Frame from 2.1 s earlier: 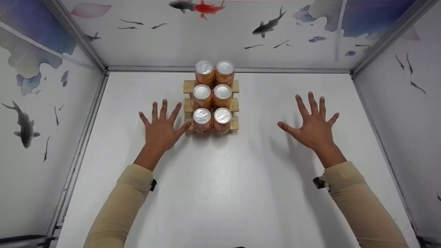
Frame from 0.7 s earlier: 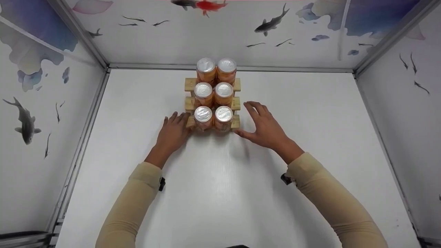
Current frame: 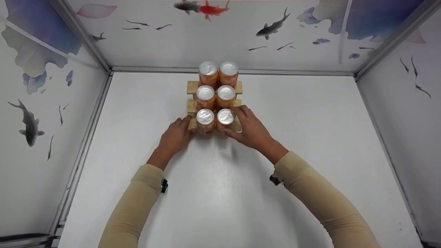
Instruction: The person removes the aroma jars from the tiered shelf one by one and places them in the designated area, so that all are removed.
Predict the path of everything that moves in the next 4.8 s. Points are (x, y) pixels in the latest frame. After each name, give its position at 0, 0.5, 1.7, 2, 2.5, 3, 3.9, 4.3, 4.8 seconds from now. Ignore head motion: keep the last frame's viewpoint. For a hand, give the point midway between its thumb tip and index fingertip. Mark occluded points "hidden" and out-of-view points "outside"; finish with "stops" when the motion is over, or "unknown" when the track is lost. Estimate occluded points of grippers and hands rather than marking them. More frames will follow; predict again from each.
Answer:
orange jar with silver lid: (225, 120) (226, 120) (227, 120) (234, 120) (252, 116) (256, 115) stops
right hand: (230, 121) (227, 118) (227, 121) (235, 122) (253, 116) (258, 114) (260, 114) (261, 114) (260, 108)

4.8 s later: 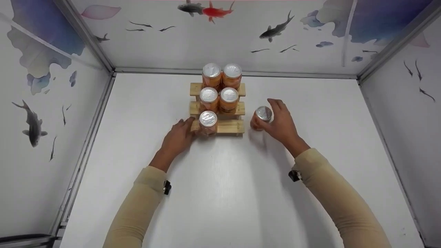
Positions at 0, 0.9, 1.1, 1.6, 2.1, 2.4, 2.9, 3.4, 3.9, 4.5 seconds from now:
orange jar with silver lid: (208, 123) (208, 123) (208, 123) (208, 122) (209, 122) (208, 122) (210, 122) (216, 124) (229, 125) (246, 126)
right hand: (263, 110) (227, 122) (222, 123) (213, 123) (211, 123) (211, 122) (212, 123) (218, 125) (231, 126) (247, 128)

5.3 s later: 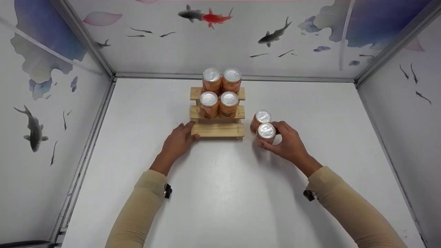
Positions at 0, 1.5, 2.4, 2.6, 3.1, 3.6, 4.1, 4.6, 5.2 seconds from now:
orange jar with silver lid: (265, 134) (279, 123) stops
right hand: (267, 135) (282, 122) stops

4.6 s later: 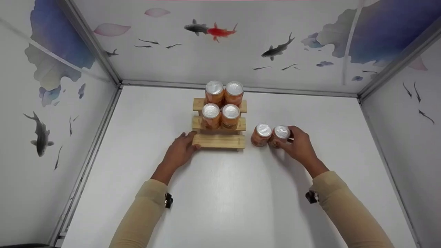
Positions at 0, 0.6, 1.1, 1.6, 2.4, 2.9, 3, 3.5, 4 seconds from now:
orange jar with silver lid: (230, 116) (230, 116) (230, 116) (230, 116) (230, 116) (230, 115) (230, 115) (231, 116) (245, 116)
right hand: (282, 136) (282, 137) (281, 135) (272, 123) (239, 117) (231, 116) (231, 116) (232, 117) (245, 116)

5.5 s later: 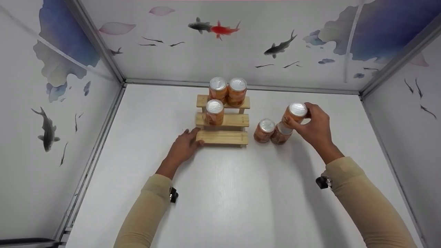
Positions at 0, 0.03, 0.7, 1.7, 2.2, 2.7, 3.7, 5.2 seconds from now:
orange jar with silver lid: (294, 114) (296, 114) (307, 118) (300, 131) (300, 132) (300, 132) (300, 132) hidden
right hand: (296, 113) (297, 113) (308, 117) (300, 130) (300, 131) (301, 131) (300, 132) (277, 116)

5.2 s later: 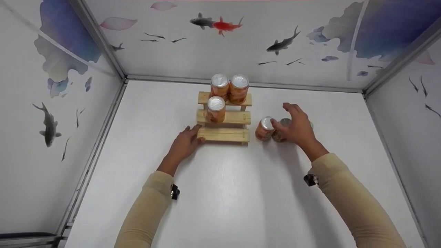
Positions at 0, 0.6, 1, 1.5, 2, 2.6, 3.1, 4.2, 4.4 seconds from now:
orange jar with silver lid: (216, 109) (216, 109) (216, 109) (216, 109) (216, 109) (216, 109) (216, 109) (224, 108) (228, 109)
right hand: (279, 114) (258, 113) (246, 115) (234, 115) (225, 113) (221, 110) (218, 108) (227, 107) (231, 108)

